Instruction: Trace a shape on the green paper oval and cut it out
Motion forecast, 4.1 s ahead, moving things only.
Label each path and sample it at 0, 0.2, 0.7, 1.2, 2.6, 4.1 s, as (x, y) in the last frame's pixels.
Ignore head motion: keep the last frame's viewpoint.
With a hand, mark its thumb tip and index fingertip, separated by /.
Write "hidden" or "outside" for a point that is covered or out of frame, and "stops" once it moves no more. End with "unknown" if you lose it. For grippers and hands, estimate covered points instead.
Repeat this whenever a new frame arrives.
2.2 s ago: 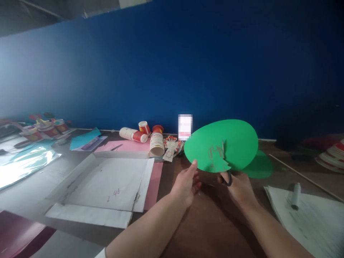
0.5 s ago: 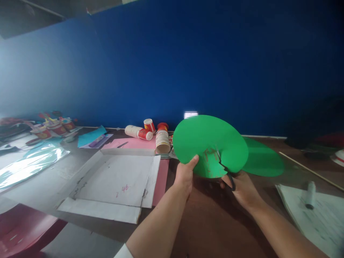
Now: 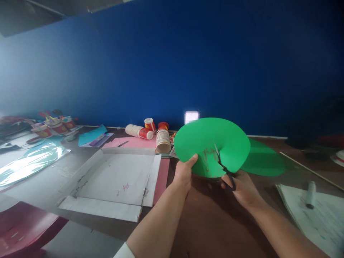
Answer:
green paper oval with traced shape: (212, 146) (212, 145) (210, 145) (208, 146) (203, 150) (203, 151)
black-handled scissors: (224, 167) (223, 167) (221, 168) (220, 170) (220, 176) (221, 176)
left hand: (198, 154)/(193, 150) (197, 154)/(193, 150) (197, 153)/(192, 149) (194, 153)/(191, 149) (191, 154)/(188, 149) (191, 154)/(188, 149)
right hand: (217, 173)/(224, 185) (217, 173)/(223, 183) (216, 171)/(221, 182) (213, 172)/(210, 171) (212, 176)/(208, 174) (211, 177)/(208, 173)

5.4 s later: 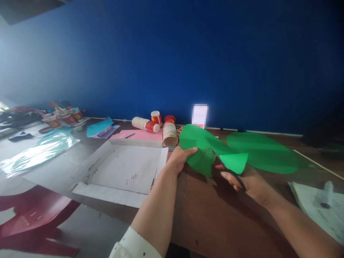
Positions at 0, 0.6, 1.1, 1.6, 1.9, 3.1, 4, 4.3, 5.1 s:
black-handled scissors: (230, 172) (225, 178) (228, 174) (227, 172) (230, 175) (226, 172) (229, 174) stops
left hand: (200, 148)/(197, 143) (189, 141)/(190, 142) (191, 146)/(190, 140) (192, 147)/(190, 140) (192, 148)/(191, 141) (192, 146)/(191, 139) (191, 146)/(190, 140) (192, 148)/(191, 141) (192, 149)/(192, 142)
right hand: (220, 171)/(216, 169) (220, 177)/(217, 174) (220, 174)/(217, 170) (222, 174)/(220, 172) (224, 178)/(218, 172) (221, 176)/(226, 179) (223, 178)/(224, 177) (223, 181)/(225, 182) (222, 177)/(221, 176)

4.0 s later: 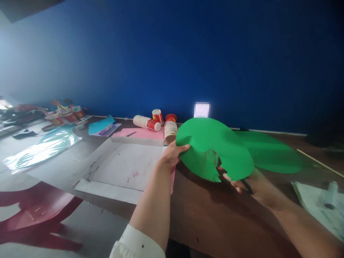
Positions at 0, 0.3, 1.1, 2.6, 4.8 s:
green paper oval with traced shape: (214, 148) (215, 150) (216, 151) (219, 154) (225, 146)

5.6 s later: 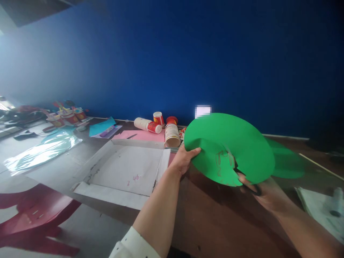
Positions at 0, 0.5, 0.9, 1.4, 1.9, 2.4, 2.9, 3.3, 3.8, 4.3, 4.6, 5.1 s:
black-handled scissors: (240, 173) (240, 171) (239, 168) stops
right hand: (234, 174)/(236, 177) (236, 174)/(238, 176) (239, 176)/(240, 180) (240, 175)/(242, 178) (235, 177)/(239, 177) (232, 177)/(237, 175) (232, 176)/(237, 175) (231, 177)/(238, 178) (235, 169)/(230, 164) (231, 175)/(235, 174) (233, 169)/(230, 165) (231, 182)/(240, 182)

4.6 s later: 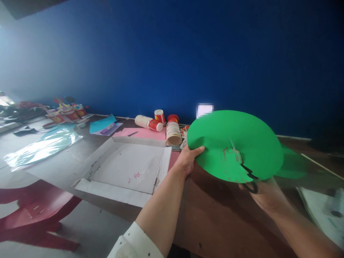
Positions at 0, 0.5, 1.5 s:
right hand: (234, 168)/(231, 164) (232, 181)/(241, 181) (234, 176)/(237, 174)

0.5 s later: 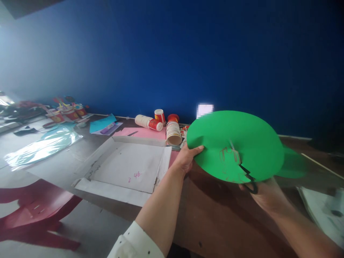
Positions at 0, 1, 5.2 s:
green paper oval with traced shape: (235, 146) (233, 149) (227, 152)
right hand: (232, 181)/(241, 180) (234, 176)/(237, 174) unknown

